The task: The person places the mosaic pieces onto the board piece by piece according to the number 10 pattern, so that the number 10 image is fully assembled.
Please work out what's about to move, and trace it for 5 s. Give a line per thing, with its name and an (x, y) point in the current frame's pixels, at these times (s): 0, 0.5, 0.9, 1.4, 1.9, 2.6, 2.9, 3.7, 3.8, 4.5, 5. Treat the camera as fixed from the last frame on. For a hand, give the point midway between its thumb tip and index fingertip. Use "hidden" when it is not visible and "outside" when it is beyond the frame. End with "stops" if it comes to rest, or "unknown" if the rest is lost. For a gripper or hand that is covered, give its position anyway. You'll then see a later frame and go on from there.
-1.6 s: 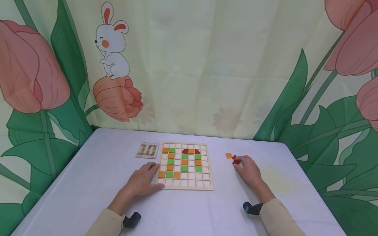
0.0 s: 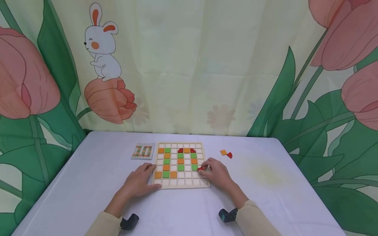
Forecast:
red quarter-circle mosaic piece: (201, 168) (187, 172) (182, 173) stops
orange square mosaic piece: (223, 152) (223, 152) (223, 152) (223, 152) (223, 152) (223, 152) (223, 152) (224, 153) (224, 154) (213, 157) (202, 167)
right hand: (201, 171) (186, 175) (182, 175) (183, 177) (182, 176) (199, 165) (209, 161) (225, 154) (225, 155) (215, 158) (203, 168)

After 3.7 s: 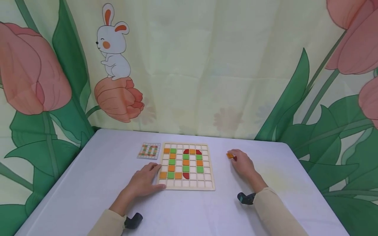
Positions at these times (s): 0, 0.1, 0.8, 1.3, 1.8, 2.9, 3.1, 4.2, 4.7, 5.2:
orange square mosaic piece: (230, 155) (230, 157) (218, 159) (207, 169) (197, 174) (193, 176) stops
right hand: (231, 157) (231, 158) (220, 161) (208, 170) (199, 176) (200, 173) (207, 170) (236, 161) (238, 161) (235, 164)

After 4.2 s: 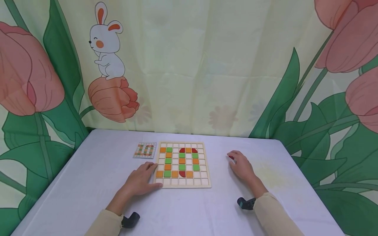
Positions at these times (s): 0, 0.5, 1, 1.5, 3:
red quarter-circle mosaic piece: hidden (232, 157) (229, 159) (220, 163) (199, 174)
right hand: (231, 158) (233, 158) (230, 161) (222, 165) (197, 176)

